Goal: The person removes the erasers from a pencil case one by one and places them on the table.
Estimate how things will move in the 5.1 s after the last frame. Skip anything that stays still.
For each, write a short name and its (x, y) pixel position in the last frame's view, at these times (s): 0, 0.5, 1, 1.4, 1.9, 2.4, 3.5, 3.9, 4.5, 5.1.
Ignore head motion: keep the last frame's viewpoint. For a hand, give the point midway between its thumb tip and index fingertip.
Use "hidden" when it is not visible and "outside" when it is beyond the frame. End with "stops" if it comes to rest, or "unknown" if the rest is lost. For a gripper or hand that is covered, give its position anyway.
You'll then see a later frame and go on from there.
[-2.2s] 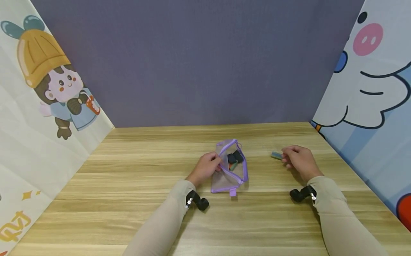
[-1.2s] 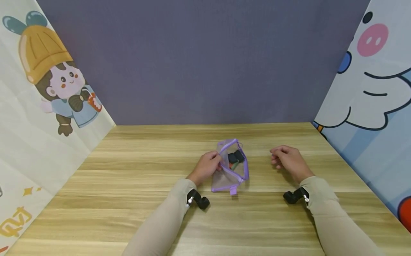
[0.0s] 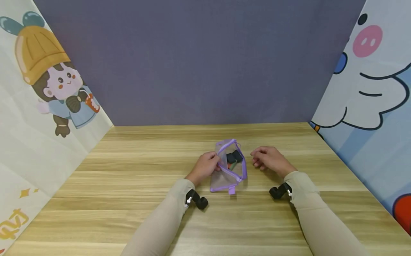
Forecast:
right hand: (255, 155) (249, 155) (245, 158) (245, 159) (245, 160) (245, 160) (245, 159) (246, 159) stops

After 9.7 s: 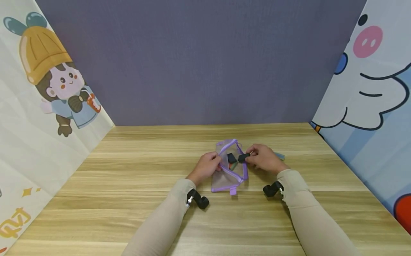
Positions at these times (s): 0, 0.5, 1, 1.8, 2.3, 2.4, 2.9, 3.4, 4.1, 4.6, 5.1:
black eraser: (243, 158) (244, 159) (242, 158) (243, 156) (243, 156) (243, 155) (247, 157) (249, 159) (251, 159) (254, 159) (256, 159)
right hand: (249, 157) (249, 157) (249, 155) (250, 154) (250, 154) (250, 154) (253, 156) (256, 157) (258, 158) (261, 158) (264, 158)

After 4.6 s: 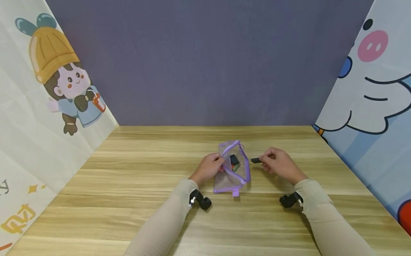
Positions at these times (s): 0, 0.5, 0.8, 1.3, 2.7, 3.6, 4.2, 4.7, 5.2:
black eraser: (257, 161) (259, 161) (262, 161) (266, 161) (276, 159) (279, 160) (283, 162) stops
right hand: (264, 160) (267, 160) (270, 160) (273, 160) (284, 158) (288, 158) (290, 160) stops

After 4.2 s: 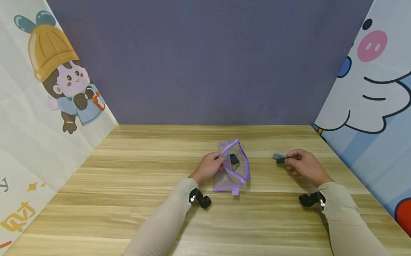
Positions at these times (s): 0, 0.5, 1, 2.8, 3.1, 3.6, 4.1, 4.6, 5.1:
right hand: (289, 159) (289, 159) (289, 160) (297, 156) (297, 156) (293, 156) (286, 155) (278, 155) (268, 152)

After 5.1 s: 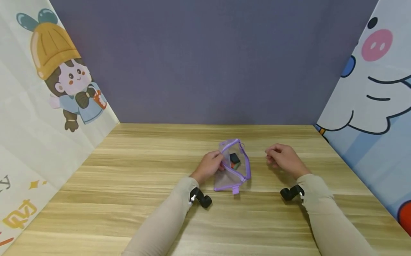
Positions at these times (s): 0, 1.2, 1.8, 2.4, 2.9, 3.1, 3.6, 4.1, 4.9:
right hand: (270, 152) (252, 152) (247, 151) (244, 154) (243, 156) (242, 157) (240, 160) stops

